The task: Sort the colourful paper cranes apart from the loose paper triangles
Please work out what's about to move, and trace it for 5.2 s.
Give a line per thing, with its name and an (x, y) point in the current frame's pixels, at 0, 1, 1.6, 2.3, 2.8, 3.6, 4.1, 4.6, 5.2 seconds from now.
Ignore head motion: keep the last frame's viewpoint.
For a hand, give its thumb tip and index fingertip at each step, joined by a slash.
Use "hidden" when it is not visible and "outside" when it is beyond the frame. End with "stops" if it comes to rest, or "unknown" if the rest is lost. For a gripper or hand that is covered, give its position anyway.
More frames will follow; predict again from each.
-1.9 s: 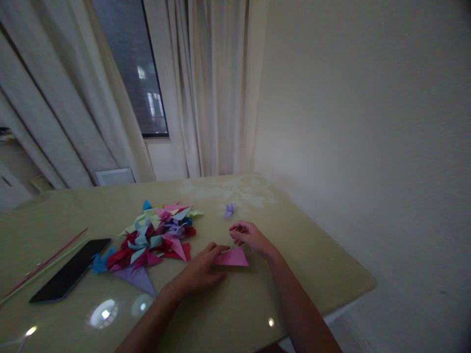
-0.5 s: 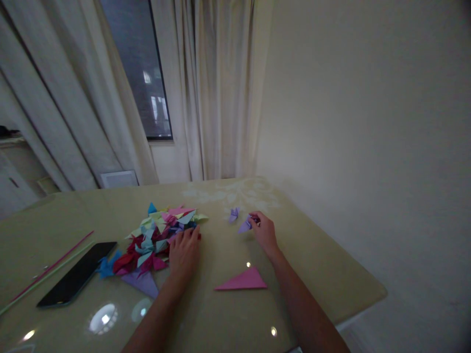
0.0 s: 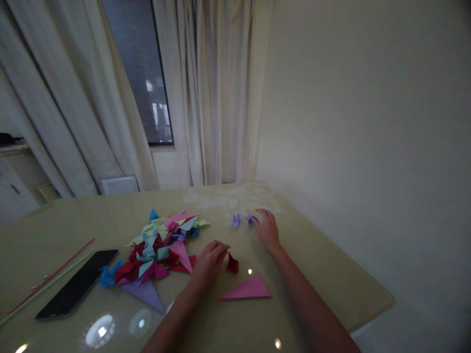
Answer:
small red paper crane: (233, 264) (255, 259) stops
pale green paper crane: (200, 224) (207, 222) (229, 225) stops
pink paper triangle: (182, 254) (182, 254) (182, 254) (182, 254) (182, 254) (182, 254) (182, 254) (204, 264) (241, 281)
small purple paper crane: hidden hidden hidden (240, 235) (262, 218) stops
light blue paper triangle: hidden hidden hidden hidden hidden (226, 248) (248, 278) (254, 289) (247, 291)
left hand: (220, 250)/(229, 248) (204, 224)/(206, 219) (207, 223)/(208, 217) (237, 225)/(232, 223) (220, 232)/(220, 225) (221, 252)/(217, 249) (238, 278)/(239, 276) (240, 298)/(244, 287) (219, 262)/(221, 260)
right hand: (254, 219)/(253, 211) (246, 246)/(240, 245) (240, 238)/(239, 240) (241, 233)/(236, 221) (264, 220)/(261, 217) (240, 254)/(242, 251) (247, 260)/(247, 259) unknown

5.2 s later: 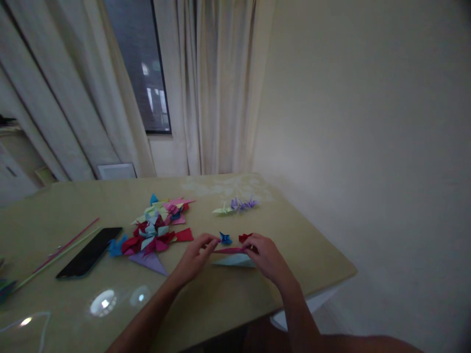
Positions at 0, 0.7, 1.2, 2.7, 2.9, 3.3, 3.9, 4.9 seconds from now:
pink paper triangle: (232, 251) (223, 261) (223, 261) (223, 261) (223, 261) (223, 261) hidden hidden
red paper triangle: (183, 235) (202, 232) (239, 268) stops
pale green paper triangle: hidden hidden hidden (162, 219) (209, 230) (243, 240) (235, 257) (237, 257)
small light blue paper crane: hidden hidden hidden hidden hidden (181, 233) (184, 232) (234, 219)
left hand: (214, 238)/(216, 238) (196, 226)/(199, 225) (174, 240)/(177, 236) (175, 218)/(174, 221) (200, 225)/(198, 229) (236, 257)/(234, 260) (184, 235)/(187, 231) (179, 229)/(176, 222)
right hand: (244, 251)/(240, 254) (217, 241)/(220, 225) (248, 250)/(255, 251) (224, 230)/(219, 222) (208, 235)/(210, 223) (245, 235)/(249, 238) (244, 248)/(252, 249) (236, 223)/(235, 225)

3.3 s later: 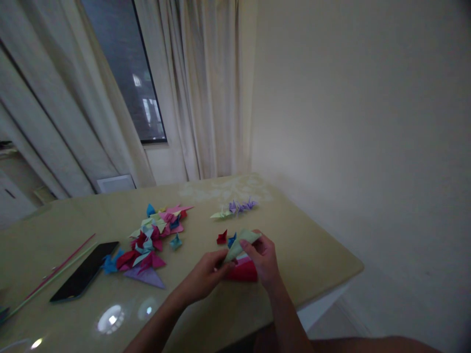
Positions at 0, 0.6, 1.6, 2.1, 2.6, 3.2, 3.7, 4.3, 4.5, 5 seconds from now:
pale green paper triangle: (241, 244) (235, 262) stops
small light blue paper crane: (176, 242) (180, 240) (227, 222) (256, 223) (254, 229) (251, 239) stops
magenta paper crane: hidden hidden hidden hidden (212, 220) (221, 226) stops
small pale green paper crane: hidden hidden hidden hidden hidden hidden hidden (234, 226) (238, 231) (250, 224)
left hand: (234, 262)/(233, 266) (182, 244)/(185, 239) (175, 238)/(172, 230) (169, 247)/(170, 250) (215, 219)/(216, 221) (173, 212)/(173, 213) (174, 207)/(175, 209) (226, 220)/(227, 222) (233, 227)/(236, 231) (175, 221)/(175, 216)
right hand: (242, 239)/(246, 242) (244, 252)/(252, 253) (233, 227)/(233, 229) (256, 225)/(256, 230) (257, 232)/(262, 243) (258, 230)/(259, 234) (260, 224)/(262, 231) (247, 231)/(246, 221) (243, 233)/(240, 230) (255, 228)/(252, 227)

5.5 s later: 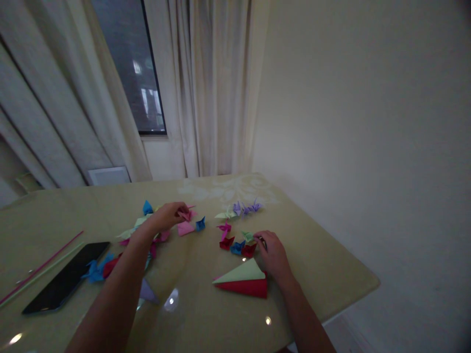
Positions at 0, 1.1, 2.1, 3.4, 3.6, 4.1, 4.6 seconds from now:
blue paper crane: (200, 225) hidden hidden (209, 254) (211, 263) (216, 255) (216, 255)
small pink paper crane: (184, 214) (211, 220) (213, 219) stops
left hand: (185, 219)/(188, 217) (207, 216)/(208, 221) (210, 216)/(211, 218) (200, 248)/(202, 247) (218, 250)/(219, 243) (192, 232)/(195, 224) (174, 236)/(177, 237)
right hand: (258, 239)/(252, 238) (261, 235)/(259, 234) (263, 232)/(261, 234) (259, 231)/(258, 233) (251, 227)/(253, 229) (244, 228)/(242, 226) (249, 225)/(247, 223)

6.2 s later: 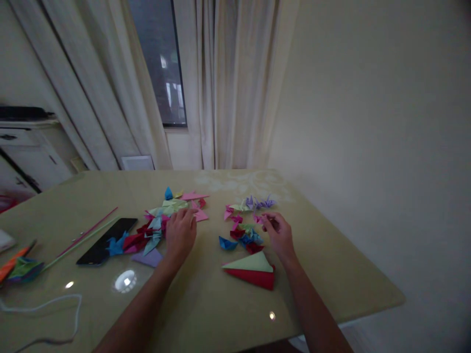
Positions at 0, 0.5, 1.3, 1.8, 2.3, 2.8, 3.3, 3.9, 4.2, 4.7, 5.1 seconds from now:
pink paper triangle: (201, 215) (201, 215) (201, 215) (201, 215) (201, 215) (201, 215) (201, 215) (201, 215) (208, 221) (203, 217) (235, 242)
small pink paper crane: (259, 219) (264, 227) (257, 236) stops
magenta paper crane: (164, 226) (185, 221) (209, 216) (229, 207) (225, 207) stops
small bright red paper crane: (202, 203) (202, 203) (202, 203) (202, 203) (202, 203) (202, 203) (207, 200) (234, 232) stops
left hand: (195, 218)/(198, 213) (173, 220)/(175, 219) (212, 215)/(212, 213) (227, 199)/(226, 195) (240, 243)/(238, 220) (202, 217)/(205, 210) (206, 202)/(209, 200) (204, 227)/(205, 217) (205, 228)/(205, 229) (203, 222)/(203, 222) (236, 239)/(232, 239)
right hand: (262, 217)/(261, 216) (268, 221)/(267, 225) (260, 221)/(258, 220) (248, 225)/(245, 220) (244, 224)/(236, 220) (250, 220)/(244, 214) (245, 226)/(238, 219) (255, 222)/(248, 220) (256, 222)/(250, 221) (259, 220)/(252, 219) (252, 236)/(248, 232)

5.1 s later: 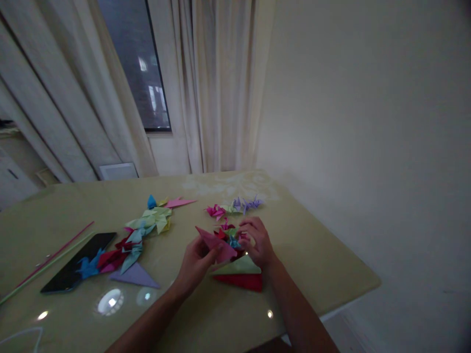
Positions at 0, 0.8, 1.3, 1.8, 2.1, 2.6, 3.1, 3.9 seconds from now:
pink paper triangle: (219, 247) (238, 254) (244, 267) (241, 271) stops
large pale green paper crane: (156, 219) (156, 219) (156, 219) (157, 215) (174, 212) (233, 236) (232, 181) (226, 192)
small yellow paper crane: (166, 226) (166, 226) (166, 226) (166, 226) (166, 226) (166, 226) (178, 231) hidden
left hand: (222, 244)/(219, 244) (216, 256)/(223, 251) (225, 257)/(221, 261) (166, 229)/(164, 228) (168, 221)/(170, 222) (215, 249)/(218, 248) (181, 230)/(180, 224) (216, 254)/(224, 242)
right hand: (237, 239)/(234, 235) (235, 239)/(240, 250) (250, 222)/(246, 232) (246, 224)/(245, 233) (246, 225)/(244, 234) (232, 239)/(232, 224) (239, 183)/(235, 181) (223, 242)/(222, 243)

